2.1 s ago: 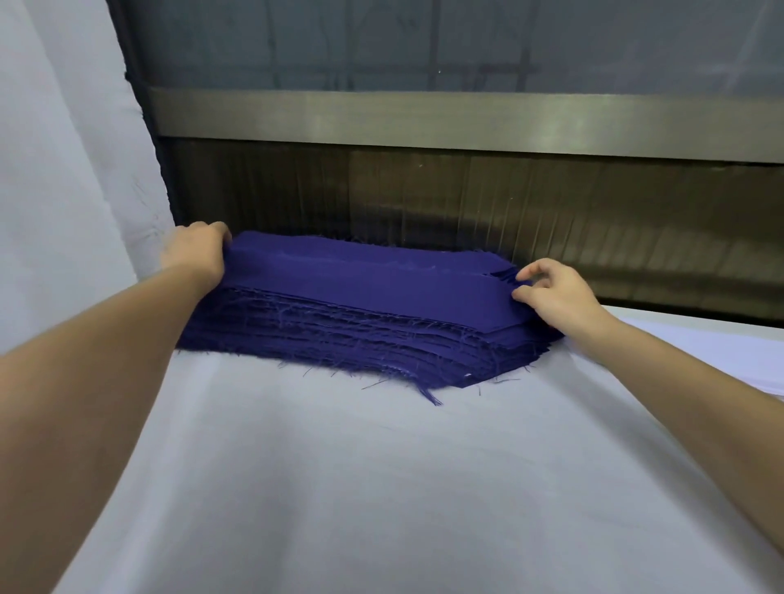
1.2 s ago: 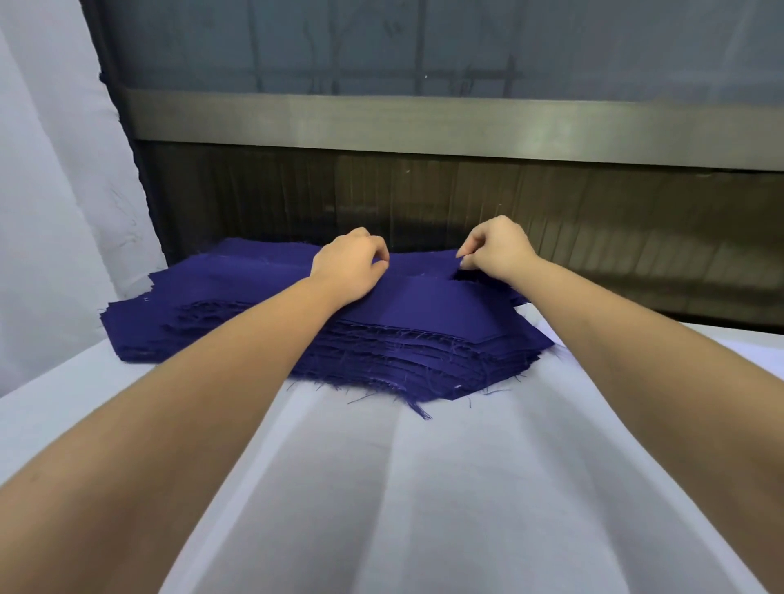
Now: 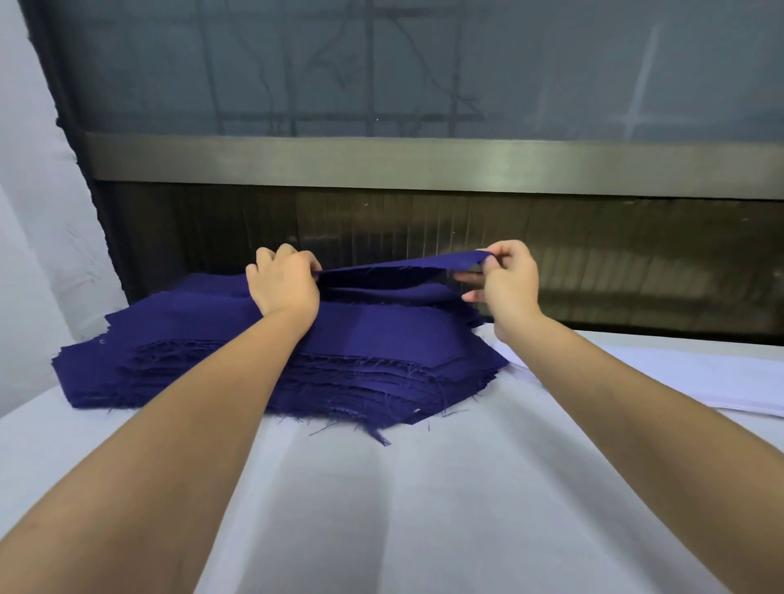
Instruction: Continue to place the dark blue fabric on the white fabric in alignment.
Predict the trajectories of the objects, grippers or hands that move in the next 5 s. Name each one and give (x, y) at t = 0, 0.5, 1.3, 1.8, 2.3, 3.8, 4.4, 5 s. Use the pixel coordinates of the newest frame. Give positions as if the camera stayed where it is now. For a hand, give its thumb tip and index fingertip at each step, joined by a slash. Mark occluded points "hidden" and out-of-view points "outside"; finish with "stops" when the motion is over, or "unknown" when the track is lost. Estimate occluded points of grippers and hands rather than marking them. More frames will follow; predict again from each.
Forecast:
dark blue fabric strip: (355, 271) (446, 316) (580, 431) (594, 452) (618, 465) (779, 453) stops
white fabric strip: (698, 374) (698, 374) (698, 374) (698, 374) (698, 374) (698, 374) (698, 374) outside
left hand: (302, 268)/(312, 262) (383, 284)/(381, 280) (496, 442)/(482, 435) (512, 432)/(499, 426) (518, 449)/(533, 430) (599, 456)/(609, 427) (555, 369)/(558, 354) (564, 339)/(572, 317)
right hand: (492, 259)/(486, 254) (590, 331)/(583, 325) (776, 387)/(752, 435) (772, 431)/(770, 425) (757, 433)/(742, 427) (582, 370)/(576, 371) (588, 358)/(576, 351) (605, 340)/(588, 338)

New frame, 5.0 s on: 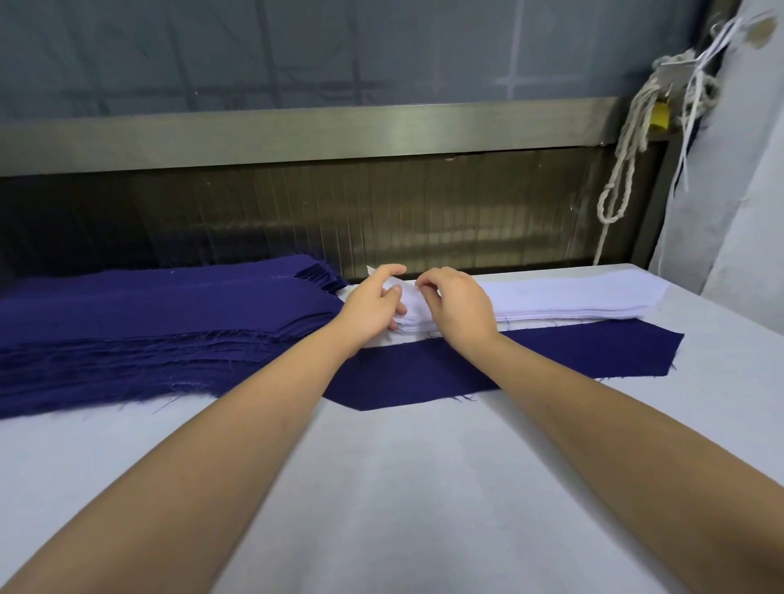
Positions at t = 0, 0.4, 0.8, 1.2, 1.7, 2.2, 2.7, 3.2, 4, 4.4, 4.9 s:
white fabric strip: (521, 296) (522, 291) (520, 292) (498, 299) (440, 308) (462, 354) (469, 359) (469, 361) (464, 361) (471, 366) (477, 367)
left hand: (395, 285)/(404, 266) (387, 250)/(403, 278) (370, 265)/(369, 258) (338, 303)/(330, 276) (307, 308)/(313, 300) (324, 357)/(332, 339) (322, 363)/(329, 348) (318, 357)/(328, 348) (308, 357)/(316, 341) (315, 358)/(323, 344) (322, 360)/(330, 345)
right hand: (427, 281)/(419, 282) (414, 285)/(400, 274) (416, 287)/(408, 264) (432, 270)/(434, 263) (517, 295)/(507, 276) (574, 327)/(563, 314) (595, 332)/(574, 332) (611, 328)/(594, 322) (613, 322)/(598, 316) (636, 325)/(603, 323) (639, 317)/(609, 322)

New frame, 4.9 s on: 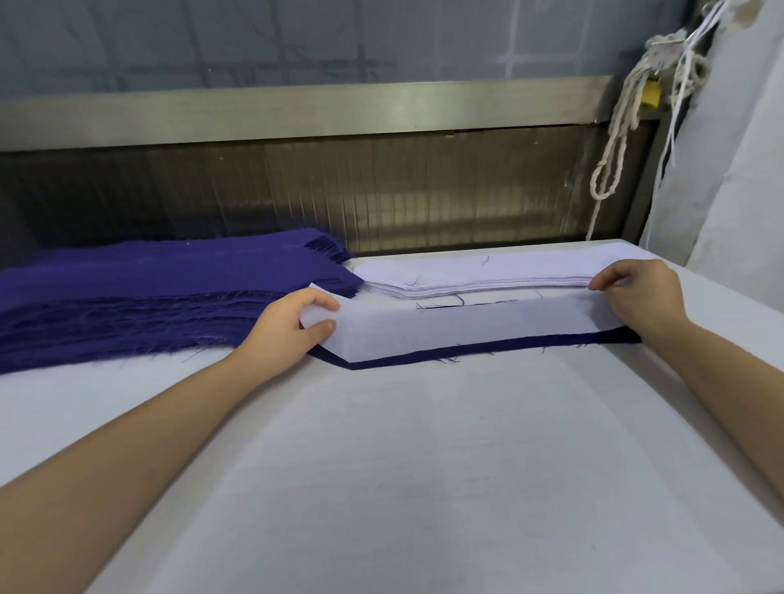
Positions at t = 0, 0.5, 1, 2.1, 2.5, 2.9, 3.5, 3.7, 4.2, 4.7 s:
left hand: (332, 319)/(339, 305) (328, 318)/(338, 307) (331, 327)/(342, 314) (323, 338)/(341, 319) (305, 325)/(325, 320) (308, 322)/(325, 323) (337, 288)/(346, 282) (355, 278)/(365, 273) (356, 276)/(367, 269) (411, 251)/(398, 226)
right hand: (621, 282)/(594, 286) (628, 282)/(595, 288) (619, 291)/(595, 297) (618, 296)/(593, 303) (612, 292)/(592, 302) (603, 293)/(587, 298) (505, 280)/(494, 263) (433, 273)/(423, 261) (432, 265)/(425, 273) (428, 239)/(423, 244)

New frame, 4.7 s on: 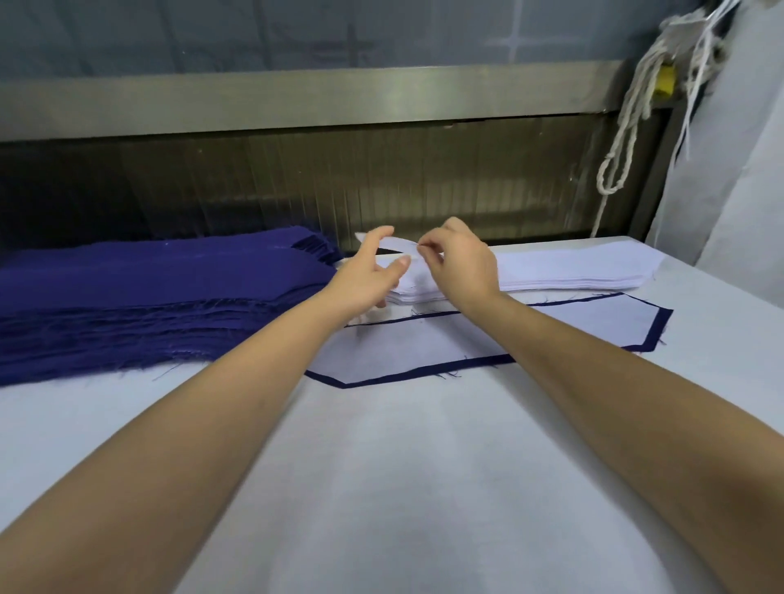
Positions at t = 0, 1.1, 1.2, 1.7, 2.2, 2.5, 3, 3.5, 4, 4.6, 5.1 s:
white fabric strip: (514, 266) (466, 277) (458, 285) (469, 340) (470, 341) (473, 342) stops
left hand: (407, 253)/(393, 226) (335, 286)/(330, 257) (325, 293)/(323, 264) (309, 338)/(322, 318) (303, 339)/(316, 322) (304, 332)/(315, 316) (312, 344)/(324, 329) (315, 344)/(324, 327) (314, 346)/(324, 325) (304, 343)/(317, 326) (304, 344)/(319, 334)
right hand: (426, 240)/(421, 245) (534, 262)/(523, 246) (542, 268)/(530, 254) (586, 300)/(571, 294) (604, 304)/(586, 290) (628, 302)/(596, 295) (629, 305)/(598, 305) (638, 311)/(608, 304) (634, 313)/(610, 304) (623, 307)/(606, 309) (619, 302)/(602, 306)

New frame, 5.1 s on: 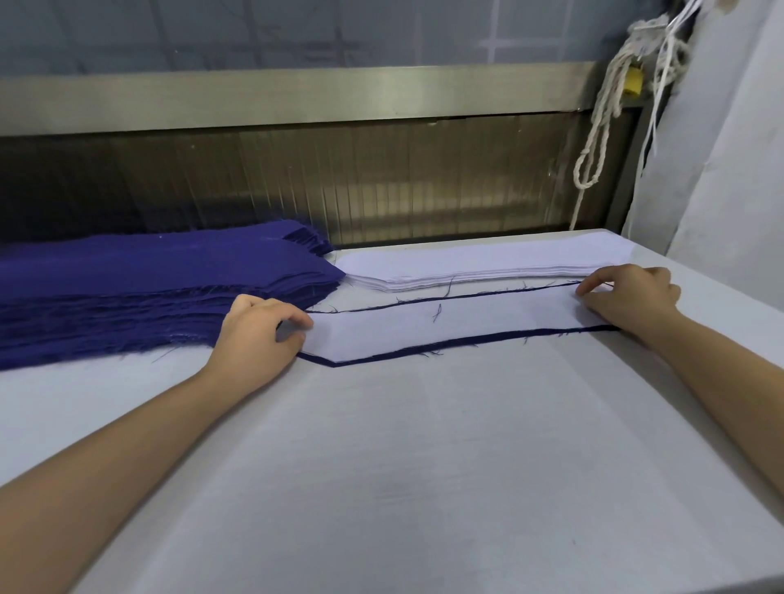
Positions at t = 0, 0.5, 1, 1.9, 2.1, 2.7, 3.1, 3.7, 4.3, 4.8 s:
dark blue fabric strip: (167, 239) (167, 239) (167, 239) (167, 239) (148, 237) (150, 231) (151, 229) (275, 227) (368, 250) (410, 290)
left hand: (296, 328)/(309, 319) (300, 306)/(316, 298) (276, 239)/(279, 226) (273, 240)/(265, 223) (271, 238)/(263, 222) (258, 229)/(228, 194) (218, 205)/(181, 192) (226, 203)/(223, 198) (267, 234)/(256, 219) (293, 277)/(304, 273)
right hand: (590, 286)/(575, 291) (530, 282)/(516, 282) (340, 237)/(318, 227) (285, 228)/(277, 229) (280, 218)/(276, 218) (276, 188)/(271, 190) (296, 181)/(291, 185) (415, 236)/(400, 224) (528, 259)/(517, 251) (576, 270)/(550, 265)

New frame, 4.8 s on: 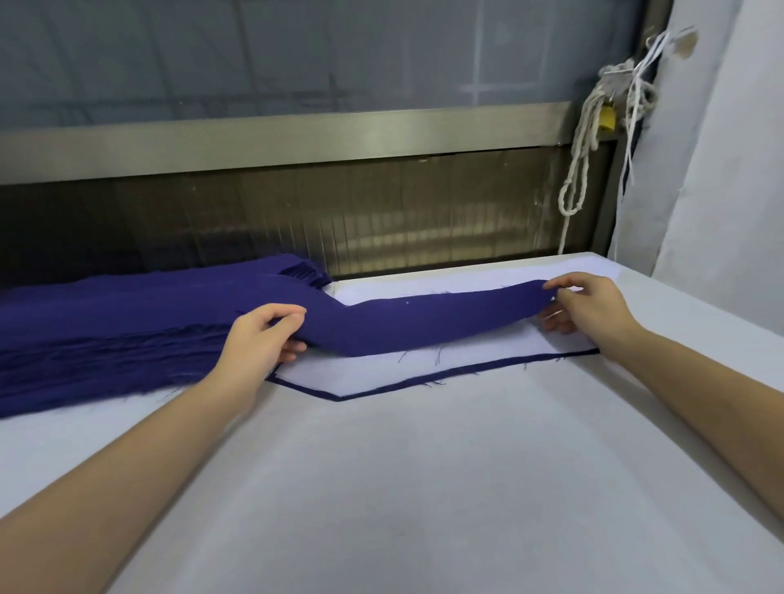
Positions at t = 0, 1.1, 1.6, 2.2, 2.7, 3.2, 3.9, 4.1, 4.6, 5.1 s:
dark blue fabric strip: (410, 322) (417, 325) (425, 328) (437, 346) (441, 349) (446, 351) (444, 350) (441, 349) stops
left hand: (295, 312)/(306, 308) (296, 332)/(293, 296) (281, 309)/(292, 298) (290, 335)/(300, 285) (281, 338)/(304, 340) (295, 359)/(310, 347) (295, 355)/(309, 350) (289, 355)/(303, 344) (317, 355)/(304, 329) (304, 337)/(302, 307)
right hand: (568, 295)/(543, 291) (545, 296)/(533, 288) (575, 290)/(556, 286) (581, 311)/(567, 311) (594, 305)/(579, 301) (594, 306)/(580, 296) (591, 314)/(585, 299) (587, 312)/(585, 298) (582, 311)/(582, 298) (599, 304)/(565, 292)

